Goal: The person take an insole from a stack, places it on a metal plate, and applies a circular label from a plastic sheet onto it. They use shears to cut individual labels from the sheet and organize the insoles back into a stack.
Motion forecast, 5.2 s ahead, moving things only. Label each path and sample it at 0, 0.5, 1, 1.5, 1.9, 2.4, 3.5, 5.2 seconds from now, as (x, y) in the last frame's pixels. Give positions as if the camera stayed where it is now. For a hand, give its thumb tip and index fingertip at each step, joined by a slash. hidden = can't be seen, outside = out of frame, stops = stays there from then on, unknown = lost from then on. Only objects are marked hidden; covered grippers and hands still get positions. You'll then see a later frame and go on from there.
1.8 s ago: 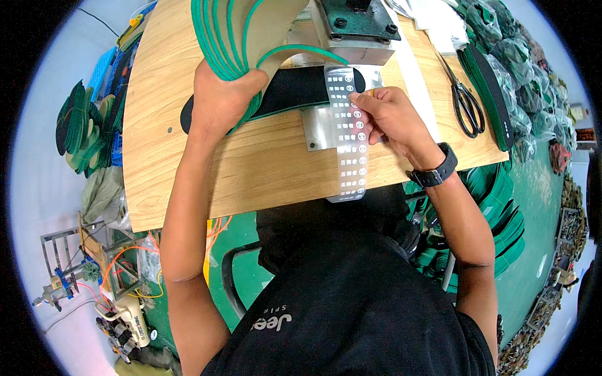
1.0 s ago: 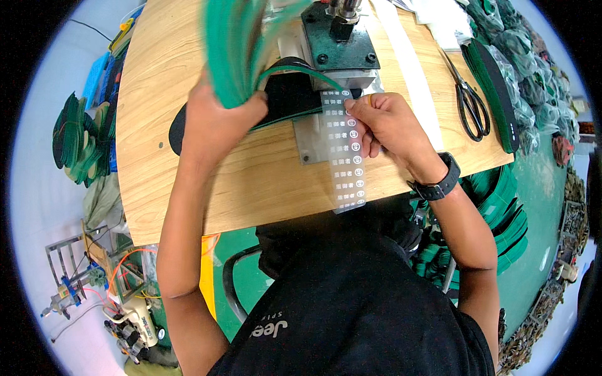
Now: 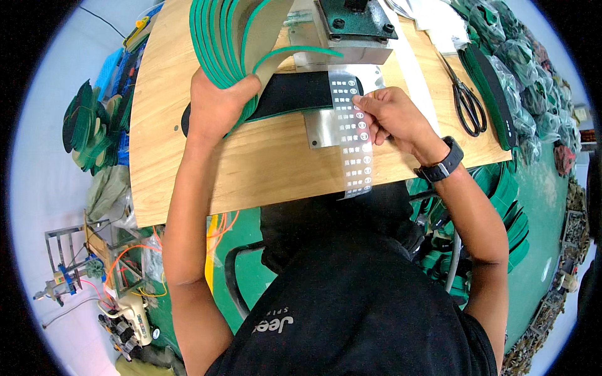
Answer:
stack of green and black insoles: (256, 85) (261, 78) (265, 76) (263, 73) (276, 73) (288, 70) (257, 85) (273, 77)
clear plastic label sheet: (353, 133) (349, 139) (348, 138) (347, 129) (349, 138) (354, 153) (350, 133) (352, 139)
left hand: (253, 78)/(247, 72) (260, 74)/(250, 70) (265, 74)/(252, 65) (263, 74)/(251, 62) (284, 88)/(263, 52) (285, 102)/(276, 48) (252, 74)/(241, 61) (280, 105)/(263, 59)
right hand: (356, 99)/(361, 120) (351, 100)/(356, 122) (355, 94)/(362, 122) (355, 102)/(361, 121) (354, 102)/(361, 121) (391, 92)/(385, 105) (352, 100)/(360, 120) (356, 108)/(357, 120)

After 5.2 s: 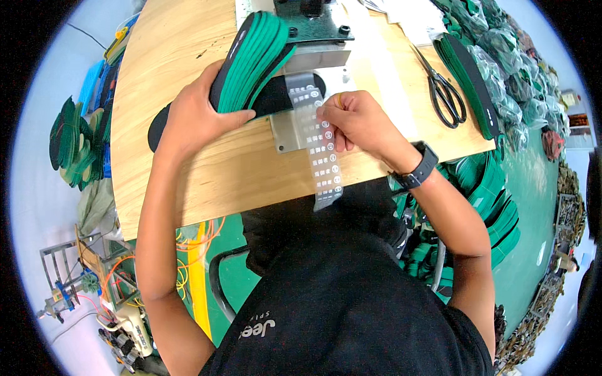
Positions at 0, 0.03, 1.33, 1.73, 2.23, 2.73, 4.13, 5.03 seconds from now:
stack of green and black insoles: (239, 85) (239, 90) (213, 105) (230, 143) (156, 200) (159, 155) (365, 319) hidden
stack of green and black insoles: (469, 83) (469, 83) (476, 91) (566, 147) (135, 192) (186, 186) (353, 310) (537, 240)
clear plastic label sheet: (321, 141) (326, 144) (402, 103) stops
yellow rubber band: hidden hidden hidden hidden hidden (186, 118) (309, 242) (464, 257)
left hand: (246, 112)/(229, 67) (247, 118)/(230, 69) (182, 154)/(171, 108) (164, 169)/(168, 127) (166, 208)/(130, 189) (183, 213)/(116, 158) (205, 223)/(203, 206) (398, 252)/(409, 224)
right hand: (324, 109)/(326, 121) (326, 108)/(326, 120) (466, 76)/(481, 78) (564, 97)/(532, 67) (146, 217)/(151, 141) (201, 188)/(160, 128) (387, 322)/(416, 279) (507, 270)/(533, 177)

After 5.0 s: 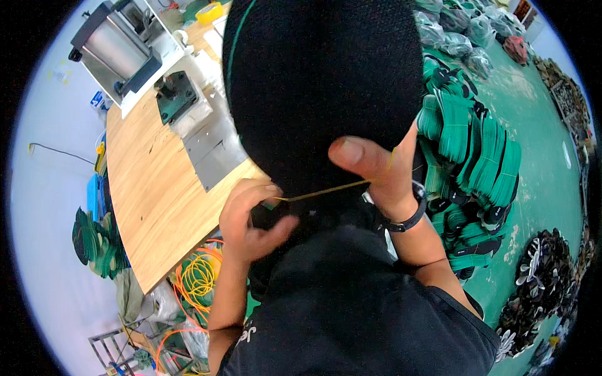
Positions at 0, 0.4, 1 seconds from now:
stack of green and black insoles: (320, 103) (236, 112) (529, 163)
yellow rubber band: (329, 190) (251, 153) (548, 150)
left hand: (295, 220)/(273, 191) (250, 190)/(224, 144) (334, 184)/(341, 143)
right hand: (287, 163)/(321, 63) (285, 176)/(288, 118) (538, 191)/(555, 186)

